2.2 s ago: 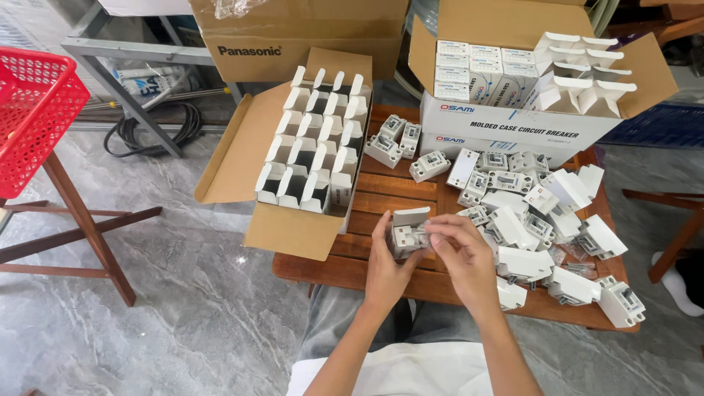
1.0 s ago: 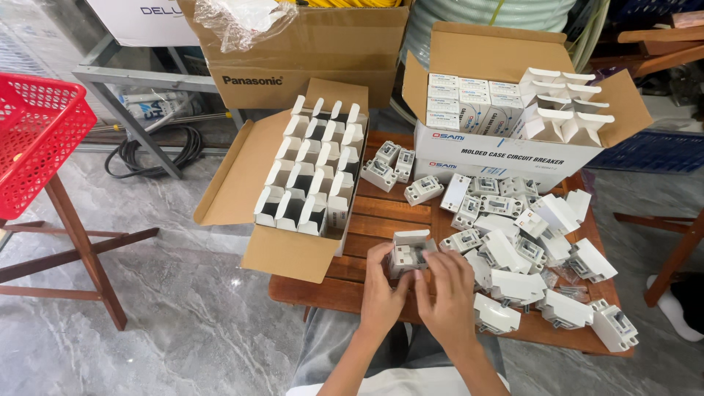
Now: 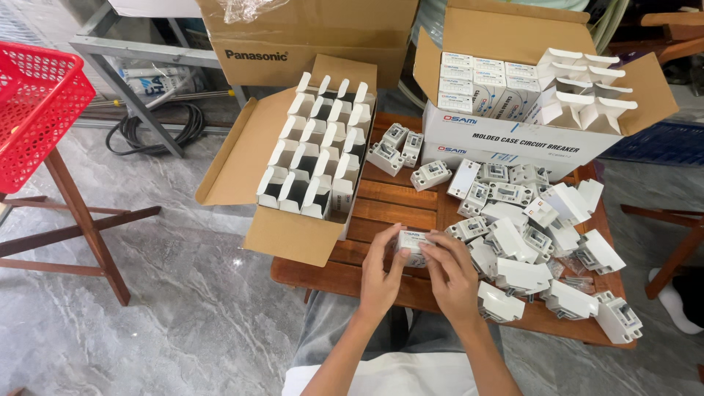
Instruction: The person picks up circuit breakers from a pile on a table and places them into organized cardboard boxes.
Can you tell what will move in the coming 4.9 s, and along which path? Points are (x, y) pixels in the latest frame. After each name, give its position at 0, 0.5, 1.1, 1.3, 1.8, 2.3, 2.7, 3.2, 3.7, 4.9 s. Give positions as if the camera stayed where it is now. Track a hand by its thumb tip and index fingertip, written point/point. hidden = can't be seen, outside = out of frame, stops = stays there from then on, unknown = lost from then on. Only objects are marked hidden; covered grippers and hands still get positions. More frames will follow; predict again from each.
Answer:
small white printed breaker box: (415, 245) (417, 242) (521, 91) (524, 79) (487, 95) stops
white circuit breaker: (384, 158) (384, 158) (384, 158) (384, 158) (384, 158) (384, 158) (384, 158) (384, 158) (388, 158) (403, 213)
left hand: (406, 249)/(399, 226) (415, 254)/(399, 217) (514, 111)/(510, 71) (519, 93)/(520, 60) (474, 101)/(484, 86) (488, 186)/(489, 171) (420, 230)/(427, 225) (420, 237)/(430, 230) (414, 232)/(421, 234) (405, 217)/(396, 199)
right hand: (424, 252)/(419, 245) (424, 253)/(429, 238) (432, 250)/(436, 232) (435, 245)/(434, 230) (435, 243)/(430, 230) (435, 242)/(430, 239) (456, 244)/(449, 232) (458, 191)/(461, 181) (383, 165)/(396, 148) (419, 213)/(414, 194)

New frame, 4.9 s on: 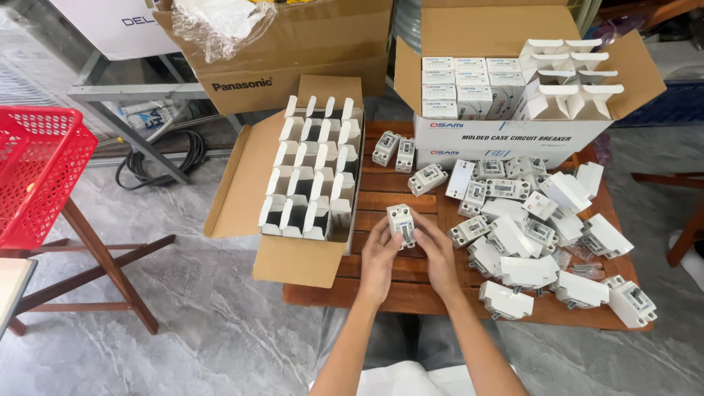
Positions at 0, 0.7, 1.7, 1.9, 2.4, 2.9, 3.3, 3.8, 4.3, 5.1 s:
left hand: (401, 233)/(392, 214) (387, 225)/(385, 209) (381, 221)/(385, 207) (380, 219)/(385, 205) (384, 223)/(386, 206) (383, 225)/(387, 208) (388, 226)/(390, 208) (391, 226)/(395, 211) (381, 222)/(394, 212) (380, 224)/(391, 220)
right hand: (414, 228)/(407, 209) (407, 234)/(405, 207) (396, 235)/(401, 205) (396, 235)/(403, 201) (399, 236)/(404, 203) (398, 239)/(400, 208) (402, 234)/(405, 212) (409, 228)/(410, 214) (420, 221)/(415, 206) (420, 223)/(409, 217)

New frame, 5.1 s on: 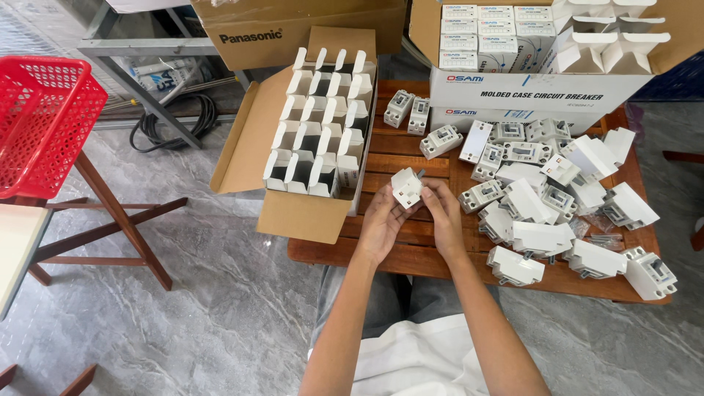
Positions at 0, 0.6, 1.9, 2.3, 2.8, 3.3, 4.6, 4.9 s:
white circuit breaker: (406, 188) (395, 194) (393, 201) (403, 189) (399, 187) (393, 187) (398, 183) (401, 185)
left hand: (387, 186)/(399, 183) (375, 181)/(396, 177) (387, 202)/(384, 178) (392, 197)/(393, 179) (386, 193)/(391, 179) (380, 191)/(392, 184) (389, 189)/(395, 176) (394, 192)/(392, 175)
right hand: (429, 187)/(419, 180) (401, 204)/(409, 179) (404, 208)/(400, 181) (419, 194)/(429, 171) (416, 194)/(419, 173) (411, 199)/(414, 175) (416, 198)/(423, 177) (400, 200)/(412, 178)

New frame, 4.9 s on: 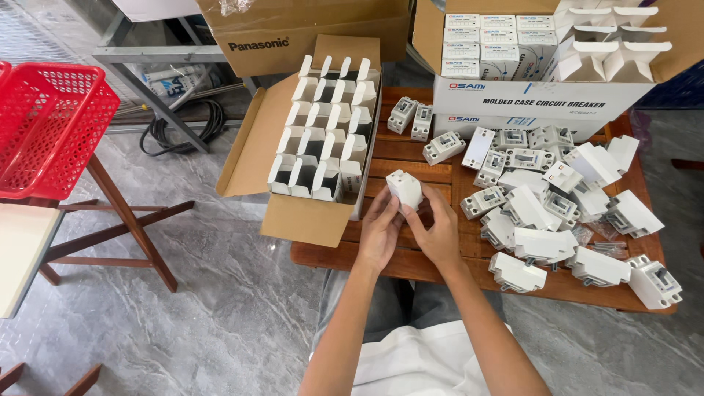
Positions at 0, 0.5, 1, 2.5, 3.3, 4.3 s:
white circuit breaker: (404, 189) (412, 192) (414, 196) (416, 194) (432, 185) (429, 188)
left hand: (397, 196)/(395, 179) (402, 198)/(401, 183) (406, 201)/(405, 185) (409, 200)/(406, 181) (426, 183)/(425, 167) (416, 190)/(420, 177)
right hand: (403, 204)/(415, 183) (426, 198)/(426, 176) (426, 194)/(416, 187) (427, 192)/(421, 185) (444, 186)/(439, 180) (443, 182)/(433, 181)

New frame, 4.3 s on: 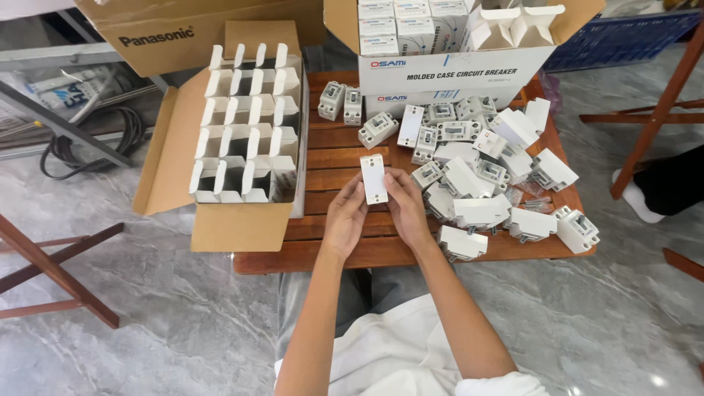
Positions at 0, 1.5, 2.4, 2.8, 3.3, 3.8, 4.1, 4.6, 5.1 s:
white circuit breaker: (374, 179) (363, 170) (368, 171) (365, 170) (364, 173) (368, 174) (372, 180) (375, 182) (383, 189)
left hand: (362, 184)/(364, 169) (350, 177)/(353, 160) (357, 183)/(353, 164) (355, 182)/(346, 161) (350, 183)/(351, 166) (355, 185)/(353, 167) (354, 182)/(360, 164) (352, 180)/(366, 165) (376, 195)/(373, 174)
right hand: (387, 172)/(378, 172) (368, 187)/(372, 165) (370, 190)/(381, 163) (370, 189)/(375, 170) (363, 195)/(377, 166) (371, 193)/(378, 165) (375, 190)/(388, 160) (393, 175)/(388, 181) (398, 178)/(381, 175)

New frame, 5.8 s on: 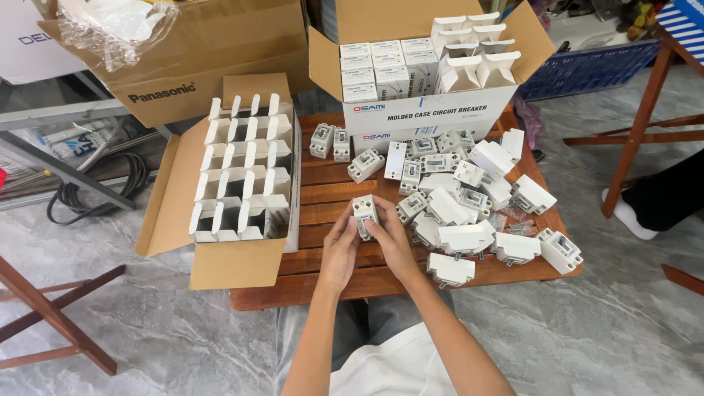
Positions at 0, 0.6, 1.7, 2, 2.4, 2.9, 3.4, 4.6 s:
white circuit breaker: (365, 216) (359, 212) (377, 198) (377, 199) (385, 208) (393, 233) (362, 225) (369, 222)
small white open-flap box: (460, 75) (460, 75) (460, 75) (461, 55) (375, 158) (362, 231) (367, 238) (369, 242)
left hand: (356, 218)/(356, 202) (354, 222)/(348, 200) (495, 93)/(474, 76) (475, 51)/(452, 50) (357, 143)/(362, 130) (379, 256)/(353, 215) (375, 246)/(354, 212) (386, 253)/(356, 220)
right hand: (365, 220)/(369, 194) (360, 230)/(364, 192) (387, 220)/(399, 203) (384, 223)/(396, 204) (382, 215)/(392, 204) (395, 246)/(405, 220) (357, 238)/(368, 216) (369, 238)/(386, 214)

